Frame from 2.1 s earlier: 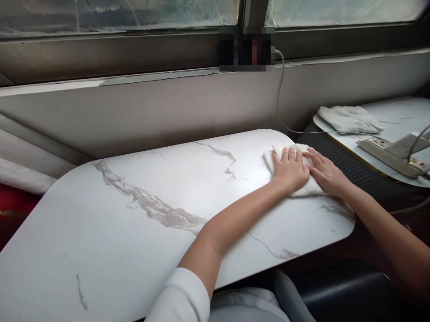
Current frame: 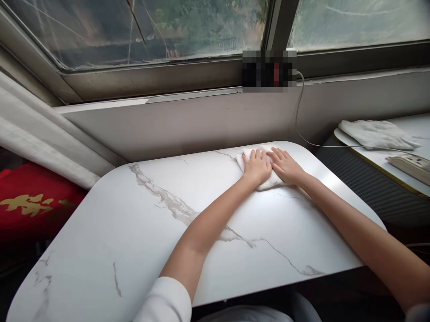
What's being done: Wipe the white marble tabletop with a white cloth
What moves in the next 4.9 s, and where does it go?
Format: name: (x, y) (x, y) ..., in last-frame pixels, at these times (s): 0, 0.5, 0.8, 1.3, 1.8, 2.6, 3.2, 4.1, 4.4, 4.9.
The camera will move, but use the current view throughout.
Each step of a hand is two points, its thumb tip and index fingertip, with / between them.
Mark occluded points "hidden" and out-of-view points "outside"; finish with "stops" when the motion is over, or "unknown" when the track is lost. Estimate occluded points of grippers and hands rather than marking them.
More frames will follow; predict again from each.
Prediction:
folded white cloth: (265, 169) (289, 240) (281, 230) (242, 172) (234, 159) (240, 212) (236, 231) (207, 165) (208, 166) (221, 215)
left hand: (269, 161)/(265, 153) (303, 233)/(294, 207) (293, 223)/(287, 201) (243, 165)/(242, 156) (234, 151)/(233, 144) (247, 207)/(243, 189) (243, 223)/(238, 201) (207, 159)/(208, 151) (208, 161)/(207, 152) (226, 206)/(220, 188)
right hand: (271, 163)/(266, 154) (303, 238)/(294, 210) (294, 225)/(285, 200) (248, 165)/(242, 158) (239, 152)/(232, 147) (251, 209)/(245, 191) (247, 225)/(236, 203) (213, 159)/(207, 153) (212, 161)/(208, 154) (230, 209)/(220, 191)

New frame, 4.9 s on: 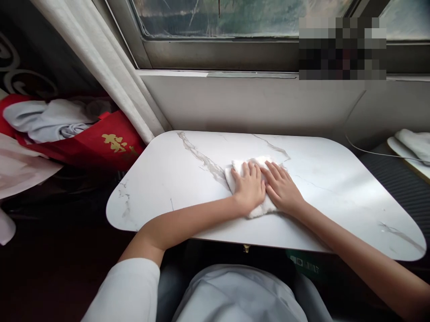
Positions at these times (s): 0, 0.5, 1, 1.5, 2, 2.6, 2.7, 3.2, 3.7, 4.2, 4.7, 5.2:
folded white cloth: (255, 187) (264, 219) (237, 165) (230, 143) (231, 159) (235, 222) (233, 222) (217, 168) (214, 143) (211, 143) (208, 182) (196, 224)
left hand: (263, 180)/(258, 165) (274, 212)/(270, 192) (242, 158)/(242, 149) (233, 135)/(233, 130) (235, 151)/(235, 143) (241, 220)/(240, 197) (239, 217)/(239, 195) (221, 163)/(222, 153) (216, 136)/(216, 131) (215, 136)/(215, 131) (210, 176)/(212, 164) (199, 218)/(201, 195)
right hand: (265, 183)/(258, 167) (275, 216)/(271, 190) (246, 160)/(242, 151) (237, 137)/(233, 132) (239, 153)/(236, 144) (243, 225)/(240, 198) (242, 222)/(237, 196) (224, 165)/(223, 153) (219, 138)/(217, 132) (218, 138)/(215, 132) (214, 180)/(213, 165) (203, 224)/(198, 198)

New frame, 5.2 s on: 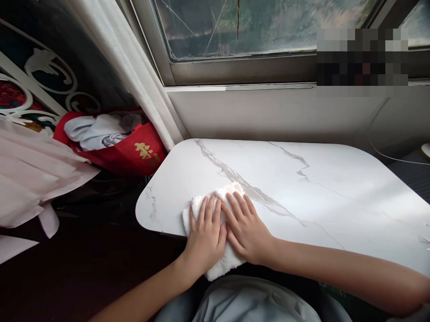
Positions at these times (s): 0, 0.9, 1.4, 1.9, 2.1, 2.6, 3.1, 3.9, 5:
folded white cloth: (218, 229) (209, 151) (206, 146) (195, 155) (188, 168) (159, 219) (161, 220) (195, 157) (203, 176)
left hand: (221, 223)/(221, 200) (211, 145)/(213, 140) (208, 139)/(210, 136) (197, 148)/(199, 143) (187, 160)/(190, 153) (157, 211)/(162, 195) (161, 214)/(163, 196) (196, 148)/(200, 144) (203, 168)/(204, 160)
right hand: (225, 229)/(219, 203) (214, 147)/(211, 140) (212, 141)/(210, 136) (199, 152)/(199, 143) (189, 165)/(190, 154) (157, 223)/(160, 197) (162, 213)/(160, 197) (201, 148)/(197, 146) (206, 168)/(206, 160)

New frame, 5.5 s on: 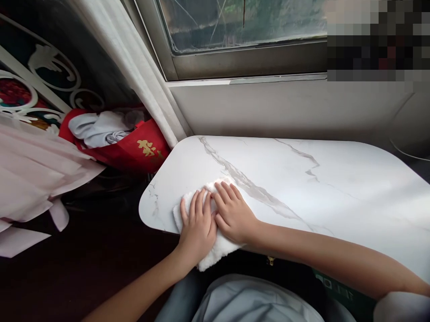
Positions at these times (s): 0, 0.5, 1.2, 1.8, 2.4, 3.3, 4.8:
folded white cloth: (210, 223) (217, 175) (222, 151) (224, 157) (229, 213) (238, 154) (253, 222)
left hand: (209, 216)/(211, 195) (218, 167)/(220, 157) (223, 144)/(225, 138) (225, 151)/(226, 144) (233, 207)/(234, 187) (238, 147)/(240, 141) (258, 215)/(258, 194)
right hand: (214, 215)/(210, 195) (223, 165)/(218, 160) (228, 143)/(223, 141) (230, 150)/(225, 146) (237, 204)/(232, 188) (244, 147)/(239, 144) (262, 215)/(253, 193)

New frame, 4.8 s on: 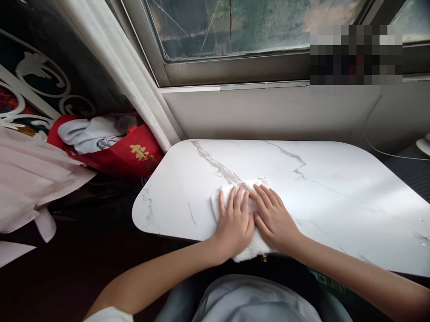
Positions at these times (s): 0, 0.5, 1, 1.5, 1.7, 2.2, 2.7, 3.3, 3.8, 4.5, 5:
folded white cloth: (245, 219) (250, 207) (249, 159) (250, 150) (250, 149) (251, 153) (264, 194) (278, 214) (267, 157) (267, 148) (272, 166)
left hand: (250, 213)/(249, 192) (255, 201)/(254, 183) (250, 153)/(251, 145) (251, 144)/(253, 138) (251, 142)/(253, 137) (253, 147)/(253, 140) (269, 188)/(267, 175) (288, 207)/(283, 188) (270, 151)/(271, 143) (270, 142)/(271, 137) (277, 160)/(277, 152)
right hand: (254, 212)/(245, 192) (258, 199)/(250, 183) (256, 153)/(249, 148) (257, 145)/(251, 140) (257, 143)/(251, 139) (259, 147)/(253, 142) (274, 189)/(269, 176) (290, 206)/(282, 189) (275, 152)/(268, 146) (275, 143)/(269, 138) (283, 160)/(276, 154)

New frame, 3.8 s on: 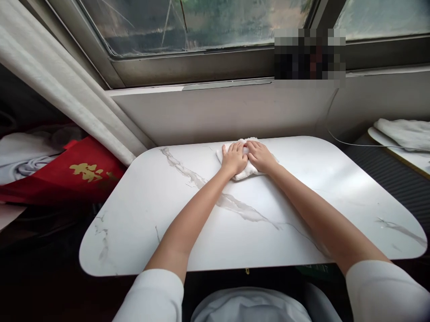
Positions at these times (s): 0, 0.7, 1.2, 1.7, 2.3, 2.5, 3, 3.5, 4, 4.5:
folded white cloth: (243, 159) (242, 149) (248, 168) (277, 237) (272, 186) (267, 170) (260, 149) (264, 154) (296, 209) (313, 236)
left hand: (244, 153)/(245, 144) (244, 143)/(245, 137) (252, 162)/(252, 153) (286, 229)/(280, 204) (277, 178)/(274, 165) (270, 162)/(268, 153) (262, 140)/(262, 135) (267, 148)/(266, 141) (307, 203)/(300, 184) (328, 231)/(316, 204)
right hand: (250, 153)/(243, 147) (249, 144)/(243, 139) (257, 162)/(251, 155) (288, 231)/(280, 205) (281, 178)/(272, 169) (275, 163)/(267, 155) (267, 142)/(260, 137) (272, 150)/(266, 144) (308, 205)/(297, 187) (326, 232)/(315, 205)

